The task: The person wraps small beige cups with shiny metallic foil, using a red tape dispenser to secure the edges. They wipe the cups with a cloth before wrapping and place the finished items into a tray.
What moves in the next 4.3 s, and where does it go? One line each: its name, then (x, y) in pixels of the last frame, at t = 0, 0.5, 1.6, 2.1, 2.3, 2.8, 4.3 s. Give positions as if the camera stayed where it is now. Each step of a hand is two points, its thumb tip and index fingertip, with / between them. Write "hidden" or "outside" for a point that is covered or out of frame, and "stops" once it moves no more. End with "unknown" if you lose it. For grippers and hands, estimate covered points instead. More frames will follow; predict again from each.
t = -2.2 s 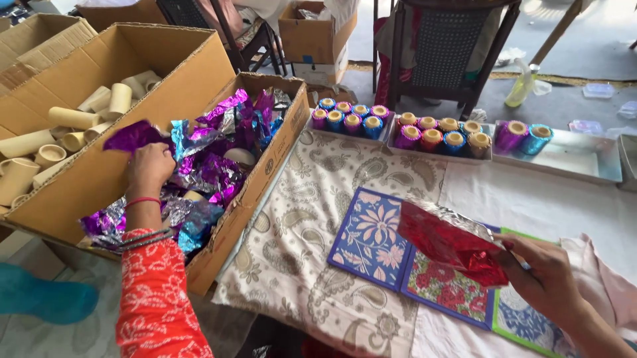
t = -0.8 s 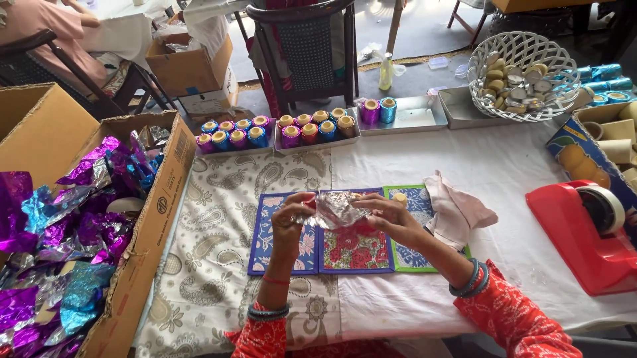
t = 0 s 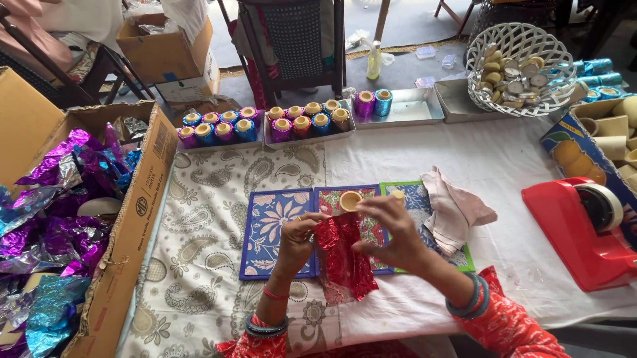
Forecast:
red and silver foil sheet: (343, 254) (353, 266) (342, 248) (360, 266) (348, 252) (339, 239) (342, 237)
left hand: (318, 238)/(326, 229) (321, 239)/(339, 227) (305, 216)/(301, 198) (346, 222)/(345, 223) (321, 214)/(320, 217) (312, 204)/(288, 182) (325, 221)/(322, 217)
right hand: (353, 245)/(358, 207) (350, 237)/(347, 226) (380, 203)/(378, 198) (374, 210)/(367, 202) (381, 215)/(368, 200) (366, 213)/(364, 211) (368, 202)/(363, 188)

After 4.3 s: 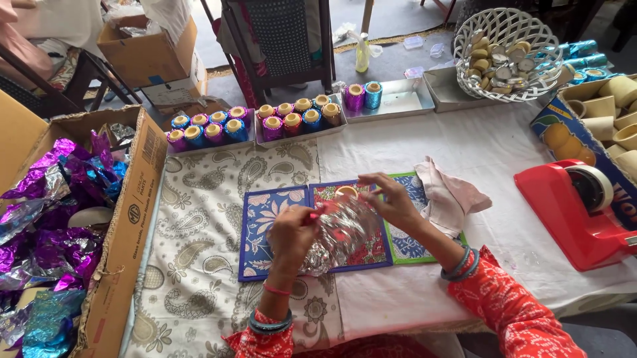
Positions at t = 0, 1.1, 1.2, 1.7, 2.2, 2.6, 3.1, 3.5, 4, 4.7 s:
red and silver foil sheet: (336, 234) (346, 223) (348, 222) (356, 227) (356, 217) (355, 217) (353, 217) (354, 219) (351, 222) (353, 224)
left hand: (319, 219)/(316, 215) (323, 197)/(321, 196) (323, 197)/(325, 196) (318, 204)/(315, 207) (333, 199)/(324, 193) (332, 203)/(326, 196) (329, 202)/(323, 196) (332, 203)/(325, 195) (334, 206)/(327, 198) (336, 208)/(329, 200)
right hand: (361, 198)/(355, 183) (348, 205)/(355, 176) (347, 203)/(353, 175) (339, 206)/(339, 179) (338, 207)/(333, 179) (343, 192)/(341, 170) (348, 183)/(352, 160) (351, 179)/(350, 164) (360, 180)/(354, 171) (348, 180)/(347, 179)

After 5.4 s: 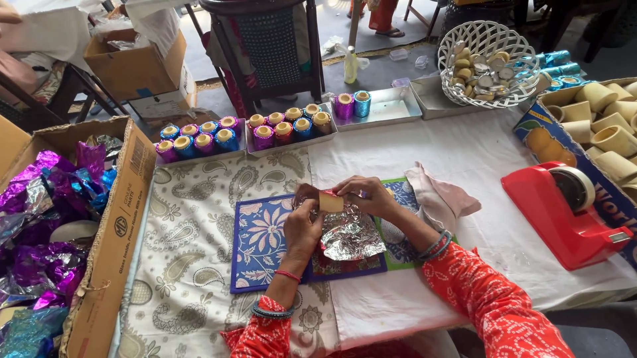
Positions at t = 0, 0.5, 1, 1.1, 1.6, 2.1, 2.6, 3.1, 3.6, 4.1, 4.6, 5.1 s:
red and silver foil sheet: (345, 227) (345, 231) (341, 229) (341, 231) (337, 227) (343, 226) (338, 214) (339, 212) (343, 216) (348, 212) (344, 210) (340, 207)
small beige cup: (330, 203) (332, 208) (335, 209) (334, 209) (331, 210) (333, 210) (334, 197) (336, 196) (341, 192) (344, 190) (337, 192) (333, 191)
left hand: (325, 211)/(319, 204) (327, 216)/(325, 189) (323, 212)/(326, 195) (324, 212)/(326, 195) (287, 209)/(278, 192) (361, 267)/(342, 234) (337, 238)/(341, 237) (344, 232)/(332, 229) (336, 199)/(334, 178) (336, 202)/(333, 181) (339, 200)/(330, 179) (326, 200)/(323, 176)
right hand: (346, 198)/(338, 193) (345, 204)/(340, 201) (342, 189)/(340, 183) (333, 196)/(333, 186) (335, 204)/(330, 189) (338, 206)/(328, 193) (340, 196)/(336, 179) (342, 193)/(337, 175) (344, 196)/(341, 175) (360, 185)/(356, 176) (341, 197)/(338, 175) (341, 198)/(337, 176)

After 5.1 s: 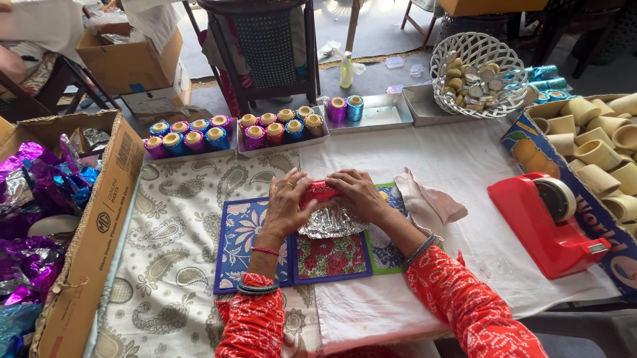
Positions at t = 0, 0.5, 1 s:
left hand: (314, 203)/(312, 178) (296, 189)/(292, 177) (289, 219)/(266, 183)

